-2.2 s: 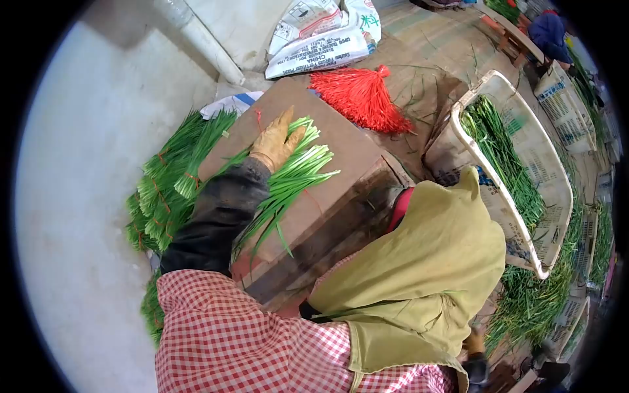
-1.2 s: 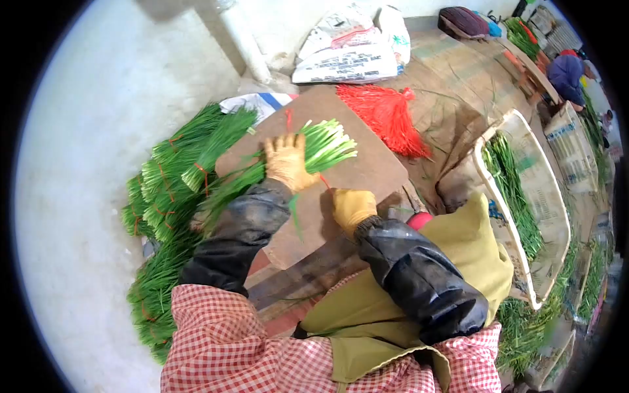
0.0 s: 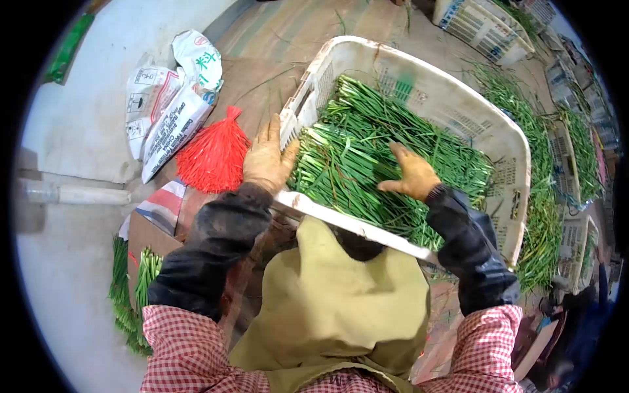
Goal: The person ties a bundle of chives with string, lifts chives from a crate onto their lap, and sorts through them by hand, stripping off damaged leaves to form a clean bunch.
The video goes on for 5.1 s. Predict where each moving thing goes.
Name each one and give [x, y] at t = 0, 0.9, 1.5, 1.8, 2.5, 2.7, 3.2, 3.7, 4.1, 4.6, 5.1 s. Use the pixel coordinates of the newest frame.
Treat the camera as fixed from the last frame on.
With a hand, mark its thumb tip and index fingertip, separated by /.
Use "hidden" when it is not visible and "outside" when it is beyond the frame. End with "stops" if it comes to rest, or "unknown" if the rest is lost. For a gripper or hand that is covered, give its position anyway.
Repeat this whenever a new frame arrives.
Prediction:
white plastic crate of chives: [398, 157] [387, 151] [386, 152] [387, 152] [406, 164] stops
large bunch of unsorted chives: [364, 172] [332, 165] [368, 139] [354, 142] [390, 153] [392, 153] [385, 157] [403, 160] [413, 165] [406, 172] [410, 158]
left hand: [296, 141]/[272, 116] [292, 145]/[270, 116] [290, 145]/[271, 115] [289, 146]/[273, 119] [334, 131]/[341, 143] [347, 133]/[352, 141] [332, 111]/[345, 118] [374, 121]/[367, 130] [405, 166]/[412, 159] [465, 75]/[469, 59] [399, 120]/[384, 130]
right hand: [382, 187]/[395, 142] [354, 187]/[361, 146] [382, 167]/[378, 145] [376, 178]/[378, 139] [397, 162]/[389, 163] [397, 163]/[389, 162] [396, 165]/[386, 155] [407, 161]/[400, 162] [409, 158]/[397, 159] [404, 162]/[392, 164] [411, 161]/[398, 165]

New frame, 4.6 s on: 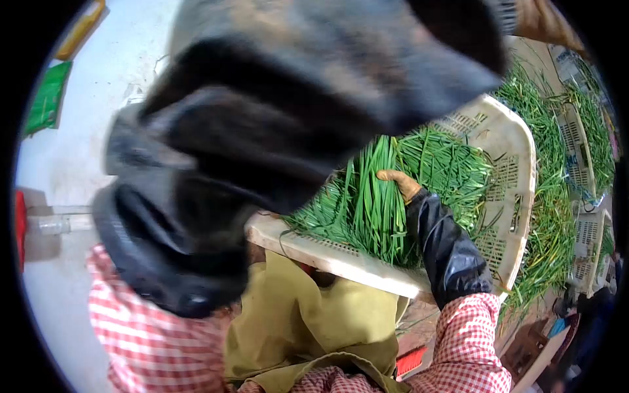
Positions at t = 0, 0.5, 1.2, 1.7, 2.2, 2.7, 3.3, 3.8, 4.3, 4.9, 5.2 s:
large bunch of unsorted chives: [378, 187] [376, 174] [308, 143] [325, 335] outside outside outside [452, 385] [451, 353] [482, 370] hidden
left hand: [400, 69]/[402, 44] [353, 134]/[353, 140] [291, 126]/[331, 107] [197, 282]/[256, 241] outside outside outside/[472, 390] outside/[397, 387] [417, 388]/[416, 369] outside/[416, 387] outside
right hand: [378, 174]/[369, 175] [383, 173]/[373, 178] [287, 171]/[324, 132] outside unknown

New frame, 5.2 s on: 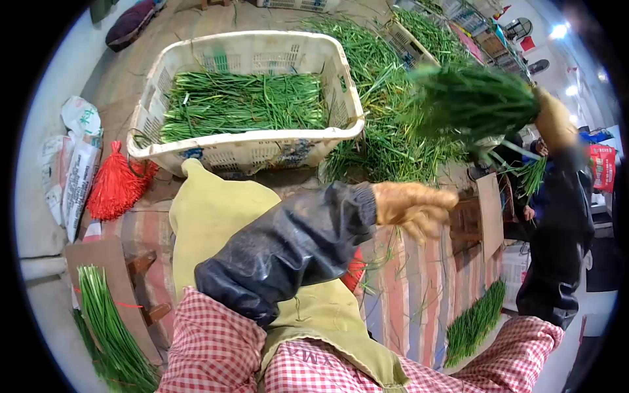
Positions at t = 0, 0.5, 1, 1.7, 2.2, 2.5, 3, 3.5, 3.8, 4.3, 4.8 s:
large bunch of unsorted chives: [474, 101] [274, 164] [276, 185] [313, 194] [423, 144] [332, 269] [255, 283] [284, 270] [267, 263] [282, 287] [282, 287]
small bunch of cleaned chives: hidden hidden hidden hidden hidden hidden hidden hidden [251, 199] [263, 191] [232, 186]
left hand: [450, 198]/[451, 210] [312, 197]/[337, 204] [306, 230]/[319, 228] [192, 234]/[213, 208] [403, 92]/[402, 88] [196, 259]/[242, 215] [171, 314]/[174, 288] [183, 297]/[207, 276] [177, 305]/[198, 282] [149, 339]/[140, 256] [237, 188]/[249, 184]
right hand: [537, 100]/[535, 95] [325, 229]/[320, 203] [361, 232]/[332, 227] [352, 162]/[340, 162] [367, 245]/[334, 230] [365, 202]/[348, 185] [418, 202]/[416, 202] [352, 145]/[332, 139] [284, 185]/[281, 187] [309, 153]/[308, 144] [319, 184]/[314, 184]

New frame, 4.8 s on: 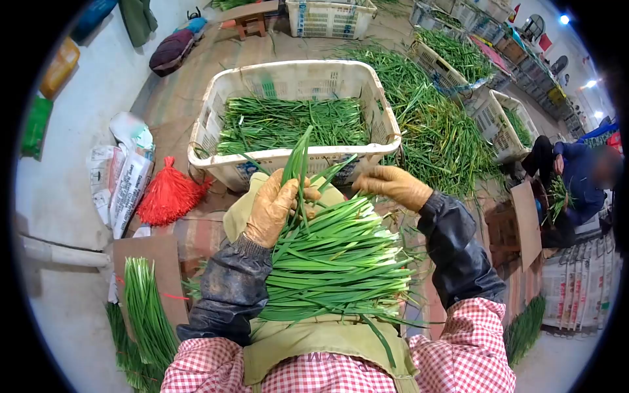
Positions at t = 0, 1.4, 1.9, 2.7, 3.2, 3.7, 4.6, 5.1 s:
small bunch of cleaned chives: [293, 179] [311, 174] [296, 170] [273, 165] [293, 181] [316, 227] [309, 186] [283, 179]
left hand: [297, 179]/[306, 180] [331, 186]/[329, 165] [299, 169]/[313, 167] [271, 164]/[294, 160] [305, 197]/[312, 191] [324, 247]/[328, 235] [321, 207]/[323, 202] [298, 187]/[305, 177]
right hand: [362, 183]/[358, 185] [357, 155]/[353, 156] [367, 183]/[367, 186] [389, 151]/[385, 118] [399, 154]/[416, 146] [406, 221]/[393, 223] [359, 159]/[354, 162] [399, 169]/[403, 165]

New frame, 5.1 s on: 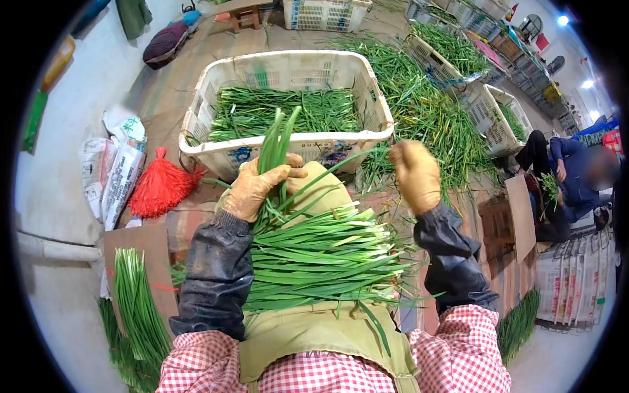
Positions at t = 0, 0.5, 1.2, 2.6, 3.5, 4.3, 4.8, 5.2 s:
small bunch of cleaned chives: [273, 159] [265, 155] [256, 155] [257, 171] [249, 176] [253, 207] [255, 179] [258, 180]
left hand: [289, 166]/[297, 158] [281, 163]/[288, 154] [273, 184]/[283, 137] [265, 180]/[274, 181] [256, 195]/[261, 190] [253, 226]/[254, 214] [259, 191]/[258, 188] [260, 193]/[257, 190]
right hand: [393, 152]/[397, 148] [390, 164]/[396, 163] [352, 160]/[348, 159] [324, 213]/[330, 202] [331, 230]/[329, 224] [361, 224]/[350, 208] [407, 161]/[408, 157] [312, 218]/[312, 208]

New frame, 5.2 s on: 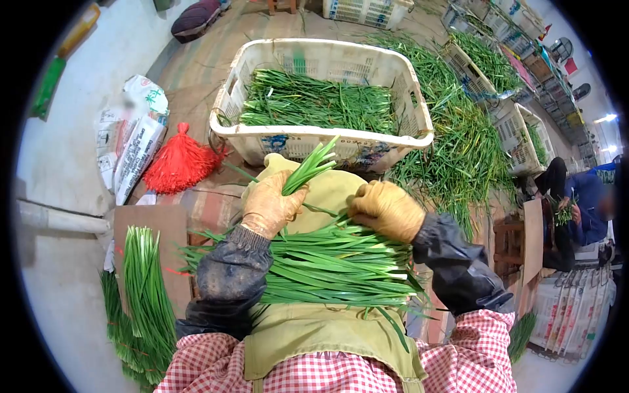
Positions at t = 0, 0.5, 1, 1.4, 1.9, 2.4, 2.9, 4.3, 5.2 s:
small bunch of cleaned chives: [303, 174] [267, 161] [297, 167] [287, 164] [308, 168] [329, 173] [334, 177] [329, 175] [334, 165]
left hand: [305, 189]/[299, 184] [284, 172]/[284, 171] [304, 181]/[302, 179] [302, 176]/[302, 174] [323, 186]/[328, 182] [335, 192]/[336, 182] [338, 194]/[341, 185] [333, 190]/[340, 179] [345, 182]/[356, 169]
right hand: [357, 222]/[357, 211] [439, 165]/[446, 171] [450, 172]/[453, 163] [380, 200]/[378, 188] [393, 141]/[386, 138] [377, 153]/[371, 164] [393, 183]/[393, 196] [446, 138]/[452, 140] [369, 125]/[360, 105]

